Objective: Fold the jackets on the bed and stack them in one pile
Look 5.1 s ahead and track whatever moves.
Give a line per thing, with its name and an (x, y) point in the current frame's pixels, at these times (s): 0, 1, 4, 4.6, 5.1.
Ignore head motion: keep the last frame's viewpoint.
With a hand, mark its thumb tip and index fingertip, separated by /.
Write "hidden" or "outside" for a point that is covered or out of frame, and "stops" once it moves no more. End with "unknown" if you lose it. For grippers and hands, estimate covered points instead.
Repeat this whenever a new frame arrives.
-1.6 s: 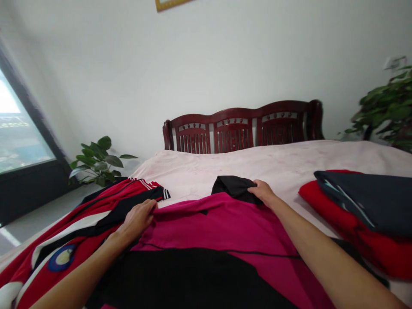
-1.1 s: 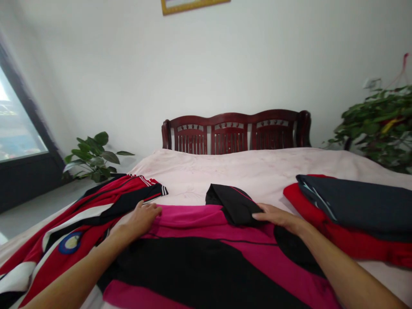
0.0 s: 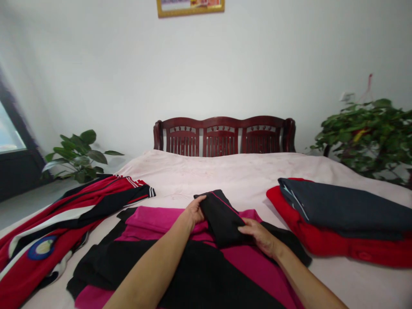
magenta and black jacket: (196, 256) (194, 259) (196, 266) (200, 261) (196, 271)
left hand: (206, 193)/(210, 192) (137, 214)/(133, 211) (106, 251)/(103, 254) unknown
right hand: (238, 230)/(230, 225) (230, 221)/(232, 222) (286, 251)/(290, 254) (302, 249)/(300, 254) (301, 249)/(297, 237)

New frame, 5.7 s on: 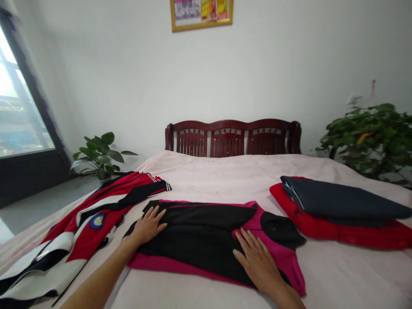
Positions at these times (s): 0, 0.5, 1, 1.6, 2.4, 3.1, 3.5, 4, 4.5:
left hand: (165, 223)/(165, 210) (162, 221)/(163, 210) (162, 221)/(163, 211) (150, 229)/(150, 232) (147, 231)/(150, 229) (147, 231)/(150, 229) (147, 230)/(149, 228) (132, 226)/(134, 223) (146, 216)/(146, 219)

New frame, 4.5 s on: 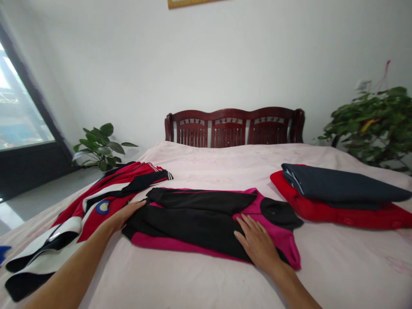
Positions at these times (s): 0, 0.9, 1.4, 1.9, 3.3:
magenta and black jacket: (209, 222) (213, 224) (235, 225) stops
left hand: (150, 202)/(150, 205) (157, 198)/(161, 190) (219, 196)/(212, 178) (240, 215)/(242, 203) (199, 215)/(195, 208)
right hand: (236, 232)/(237, 217) (169, 189)/(170, 187) (221, 187)/(207, 185) unknown

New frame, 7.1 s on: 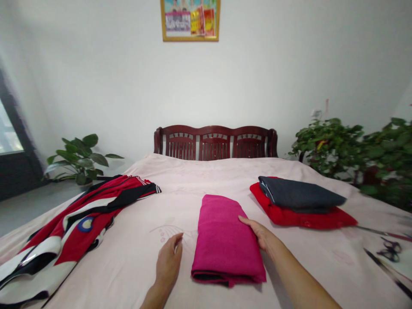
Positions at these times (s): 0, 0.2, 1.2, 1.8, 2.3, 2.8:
magenta and black jacket: (225, 239) (225, 238) hidden (302, 190) stops

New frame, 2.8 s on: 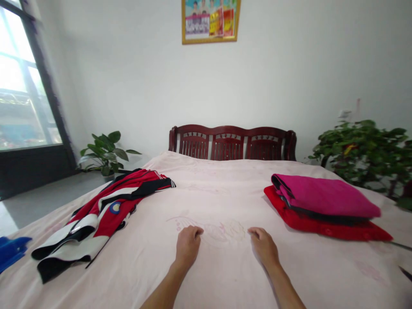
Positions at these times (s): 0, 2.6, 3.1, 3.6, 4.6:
red, white and navy track jacket: (113, 203) (181, 216) (180, 215) (222, 222) (232, 230)
left hand: (196, 236)/(202, 232) (156, 235)/(163, 214) (149, 224)/(160, 205) (173, 207)/(173, 200) (185, 248)/(187, 245)

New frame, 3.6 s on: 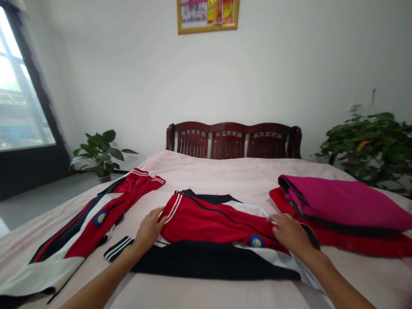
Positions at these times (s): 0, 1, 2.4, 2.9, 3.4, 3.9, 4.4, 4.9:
red, white and navy track jacket: (222, 230) (232, 234) (226, 219) (212, 226) (210, 226) (207, 224) (208, 231) (209, 233)
left hand: (165, 216)/(165, 208) (177, 270)/(179, 267) (164, 192)/(167, 195) (167, 211)/(162, 203) (158, 215)/(155, 222) (156, 217)/(152, 225) (154, 218)/(149, 215) (140, 232)/(145, 221)
right hand: (279, 225)/(268, 220) (225, 195)/(227, 190) (256, 155)/(256, 150) (269, 220)/(273, 213) (267, 230)/(260, 221) (222, 254)/(218, 255) (253, 248)/(249, 252) (286, 248)/(278, 240)

